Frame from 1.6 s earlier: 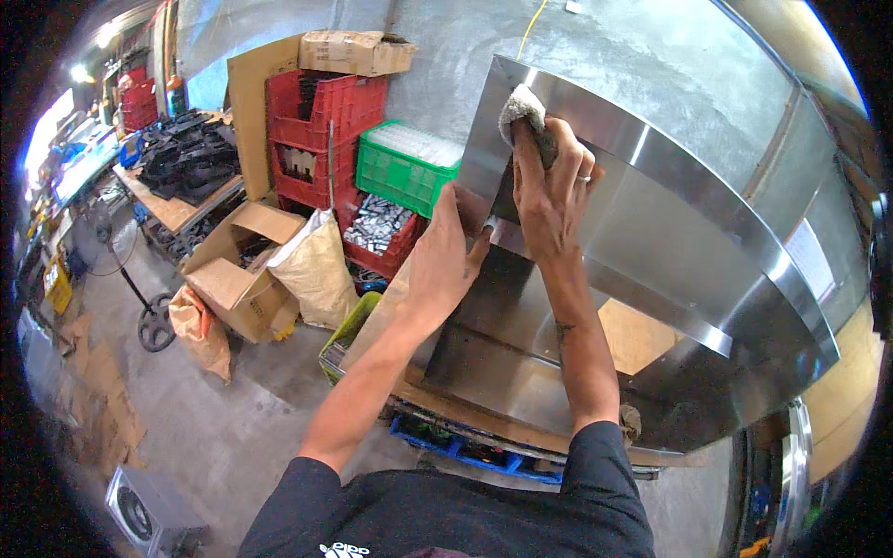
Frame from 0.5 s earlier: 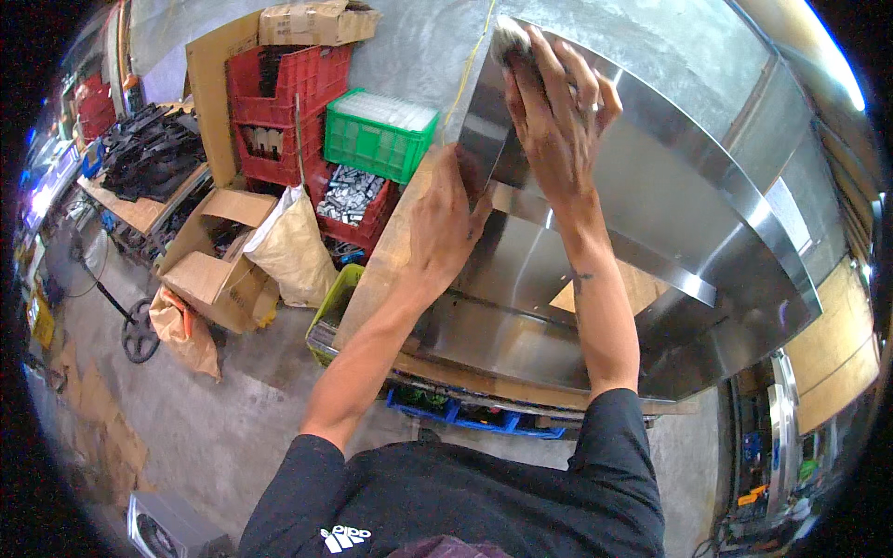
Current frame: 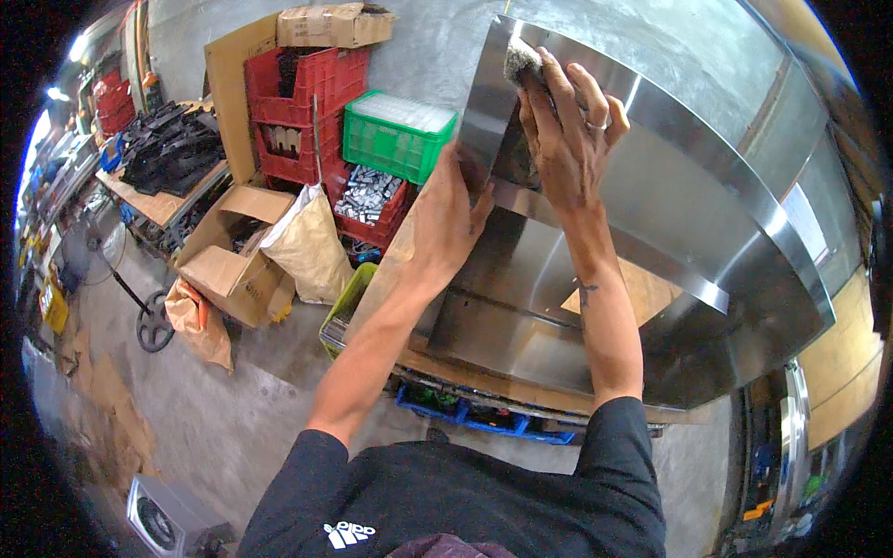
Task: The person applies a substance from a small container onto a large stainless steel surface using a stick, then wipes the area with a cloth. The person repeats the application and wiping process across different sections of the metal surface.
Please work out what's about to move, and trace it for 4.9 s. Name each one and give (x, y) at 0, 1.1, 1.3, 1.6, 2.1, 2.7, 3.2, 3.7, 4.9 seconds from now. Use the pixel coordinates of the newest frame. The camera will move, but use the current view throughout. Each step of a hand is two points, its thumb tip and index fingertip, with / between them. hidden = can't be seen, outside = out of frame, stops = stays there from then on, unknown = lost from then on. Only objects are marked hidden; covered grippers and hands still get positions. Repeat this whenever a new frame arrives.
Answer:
dirty gray-white cloth: (523, 75) (516, 81) (507, 57) (499, 55) (511, 80) (512, 107) (564, 170) (521, 258) (521, 88)
left hand: (488, 189)/(460, 146) (488, 191)/(459, 147) (488, 190)/(460, 147) (490, 186)/(463, 146) (494, 190)/(464, 148) (488, 190)/(459, 146) (486, 188)/(462, 148) (513, 219)/(475, 155) (499, 168)/(469, 132)
right hand: (519, 94)/(523, 71) (515, 103)/(519, 76) (510, 80)/(514, 50) (505, 71)/(507, 41) (518, 97)/(521, 69) (515, 111)/(519, 82) (583, 166)/(584, 146) (573, 207)/(552, 217) (523, 84)/(528, 53)

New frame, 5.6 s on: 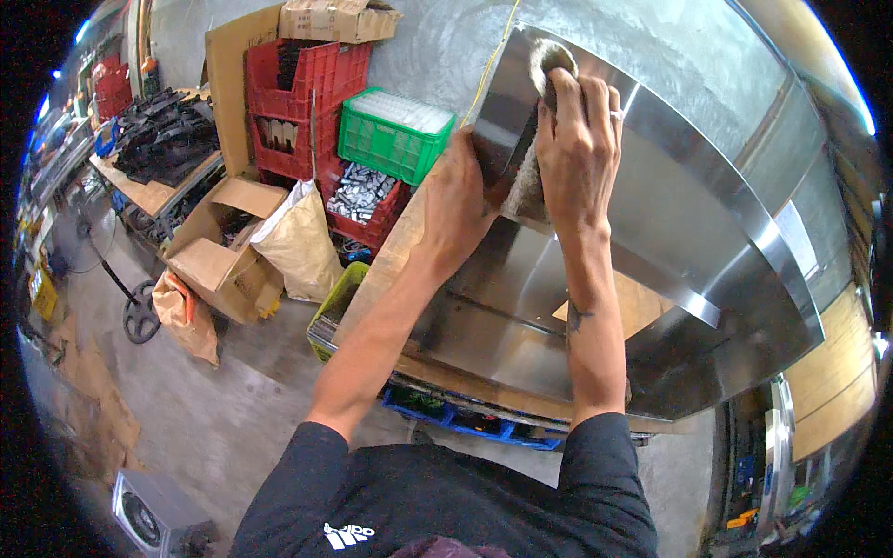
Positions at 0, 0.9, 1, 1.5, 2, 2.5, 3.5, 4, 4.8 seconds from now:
dirty gray-white cloth: (540, 112) (521, 113) (530, 116) (526, 117) (534, 120) (555, 178) (523, 105) (556, 121) (511, 93)
right hand: (545, 99)/(552, 68) (533, 68)/(533, 34) (540, 95)/(539, 61) (534, 75)/(532, 42) (548, 90)/(536, 57) (568, 158)/(567, 131) (534, 64)/(530, 36) (567, 124)/(575, 88) (521, 70)/(524, 29)

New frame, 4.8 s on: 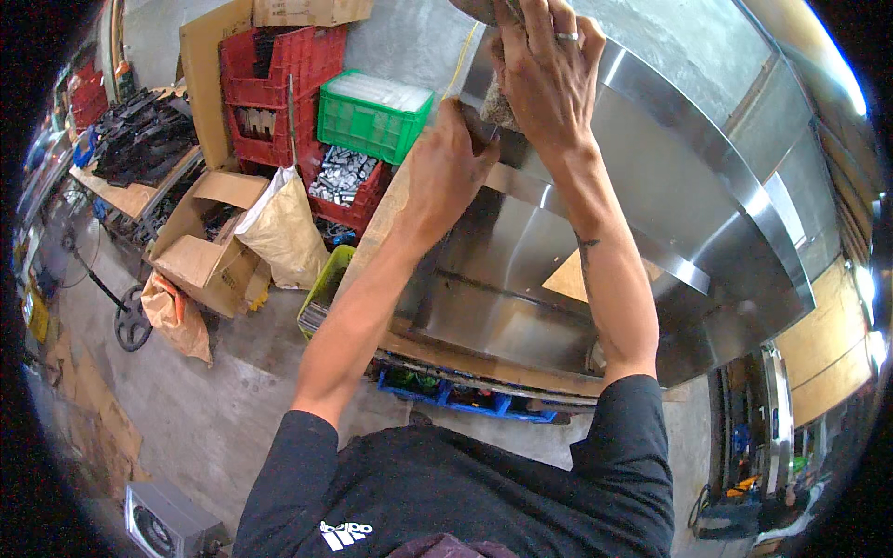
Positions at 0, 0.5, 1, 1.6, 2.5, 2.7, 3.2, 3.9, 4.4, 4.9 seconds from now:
dirty gray-white cloth: (497, 59) (508, 330) (448, 338) (445, 347) (392, 348) (397, 344) stops
left hand: (495, 151)/(463, 111) (486, 146)/(451, 115) (448, 322)/(431, 300) (435, 349)/(434, 341) (411, 339)/(405, 340) (418, 336)/(414, 335) (420, 335)/(418, 332) (433, 331)/(426, 327) stops
right hand: (507, 36)/outside (511, 306)/(518, 292) (448, 311)/(438, 311) (434, 308)/(427, 319) (476, 352)/(472, 332) (474, 347)/(474, 331) (474, 347)/(476, 330) (471, 344)/(471, 331) (474, 347)/(473, 332) (482, 353)/(476, 332)

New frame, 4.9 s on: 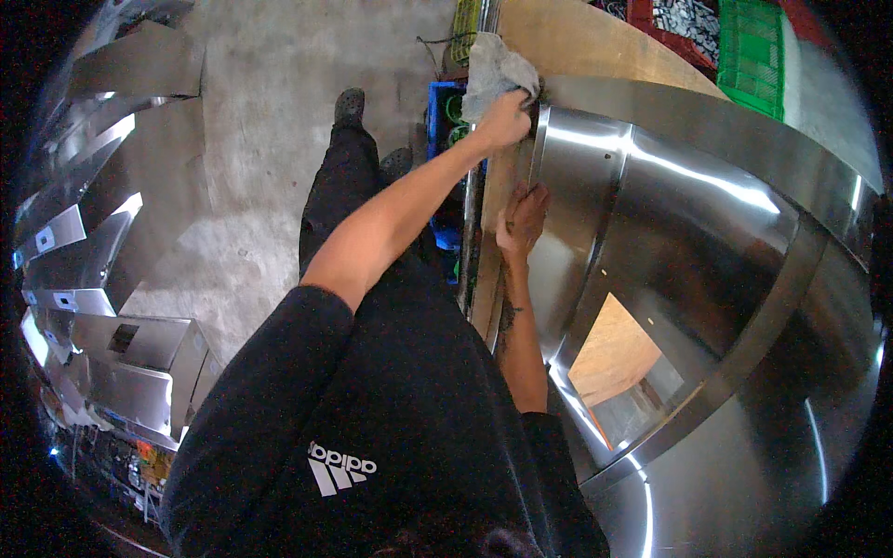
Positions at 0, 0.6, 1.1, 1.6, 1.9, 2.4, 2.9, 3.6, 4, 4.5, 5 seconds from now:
dirty gray-white cloth: (497, 73) (498, 85) (497, 92) (496, 78) (497, 76) (497, 85) (504, 86) (489, 132) (461, 243) (558, 185) (520, 158)
left hand: (521, 118)/(528, 104) (526, 135)/(530, 121) (525, 144)/(532, 121) (523, 124)/(523, 101) (521, 124)/(521, 104) (524, 137)/(524, 116) (534, 134)/(529, 119) (498, 188)/(502, 164) (449, 225)/(474, 223) (449, 165)/(465, 127) (522, 135)/(516, 134)
right hand: (507, 197)/(536, 182) (509, 200)/(535, 180) (513, 189)/(529, 181) (519, 182)/(533, 188) (519, 184)/(532, 186) (521, 187)/(531, 183) (517, 190)/(544, 177) (520, 199)/(545, 188) (500, 212)/(482, 191) (563, 187)/(575, 175) (559, 144)/(543, 139)

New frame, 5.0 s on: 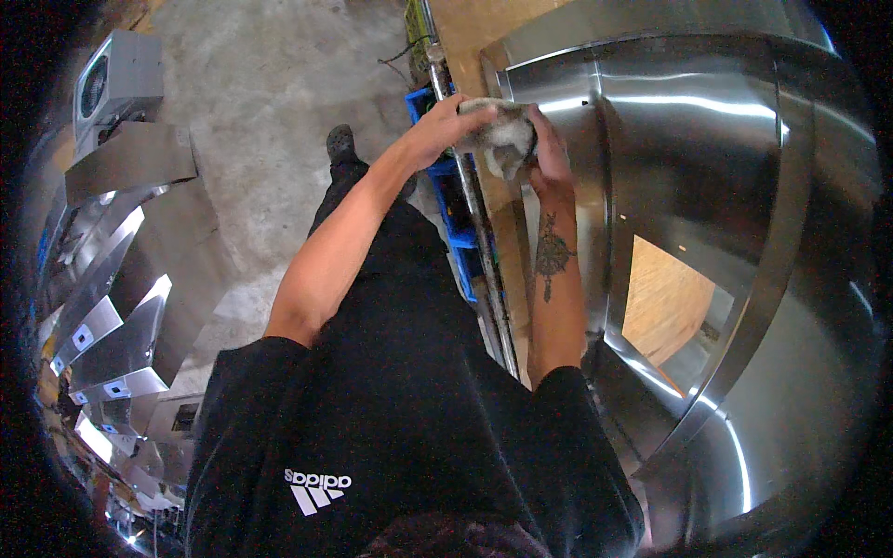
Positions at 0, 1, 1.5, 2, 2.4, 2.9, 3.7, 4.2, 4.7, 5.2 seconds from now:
dirty gray-white cloth: (502, 133) (493, 108) (495, 154) (516, 335) (506, 427) (578, 514) (622, 533) stops
left hand: (494, 109)/(490, 111) (473, 64)/(462, 75) (470, 131)/(455, 132) (536, 315)/(542, 289) (546, 426)/(556, 412) (614, 514)/(623, 503) (661, 534)/(672, 530) stops
right hand: (533, 108)/(519, 110) (514, 75)/(519, 69) (529, 134)/(532, 138) (536, 375)/(531, 331) (515, 443)/(519, 429) (575, 540)/(574, 534) outside stops

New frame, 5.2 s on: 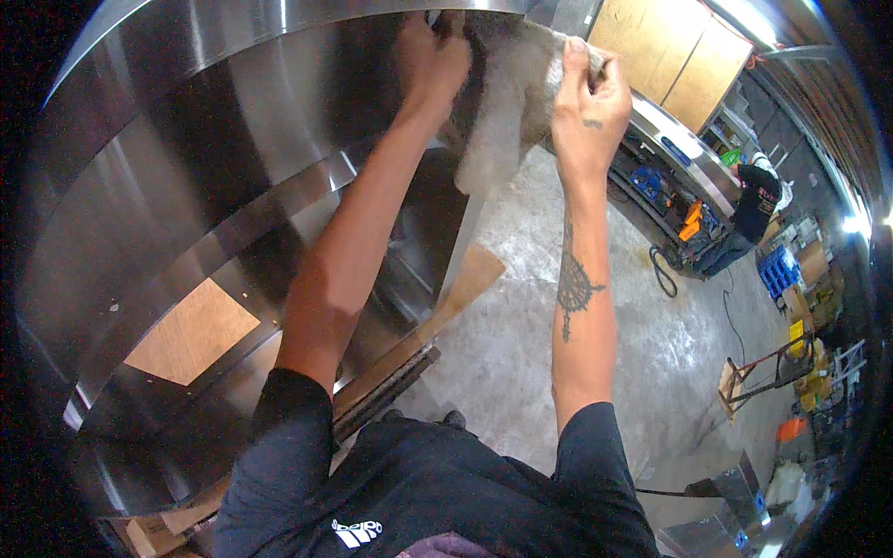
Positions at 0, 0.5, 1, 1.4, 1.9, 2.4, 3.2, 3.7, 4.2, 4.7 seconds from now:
dirty gray-white cloth: (509, 95) (484, 206) (528, 188) (529, 207) (525, 214) (527, 225) (529, 227) (526, 225) (548, 169) (574, 100)
left hand: (458, 9)/(434, 4) (472, 72)/(462, 71) (487, 45)/(484, 35) (497, 25)/(499, 17) (512, 18)/(516, 20) (512, 14)/(522, 14) (510, 9)/(516, 5) outside (490, 19)/(490, 12) outside
right hand: (572, 44)/(569, 61) (555, 157)/(532, 151) (580, 143)/(577, 135) (571, 158)/(570, 145) (565, 161)/(561, 154) (561, 172)/(560, 165) stops

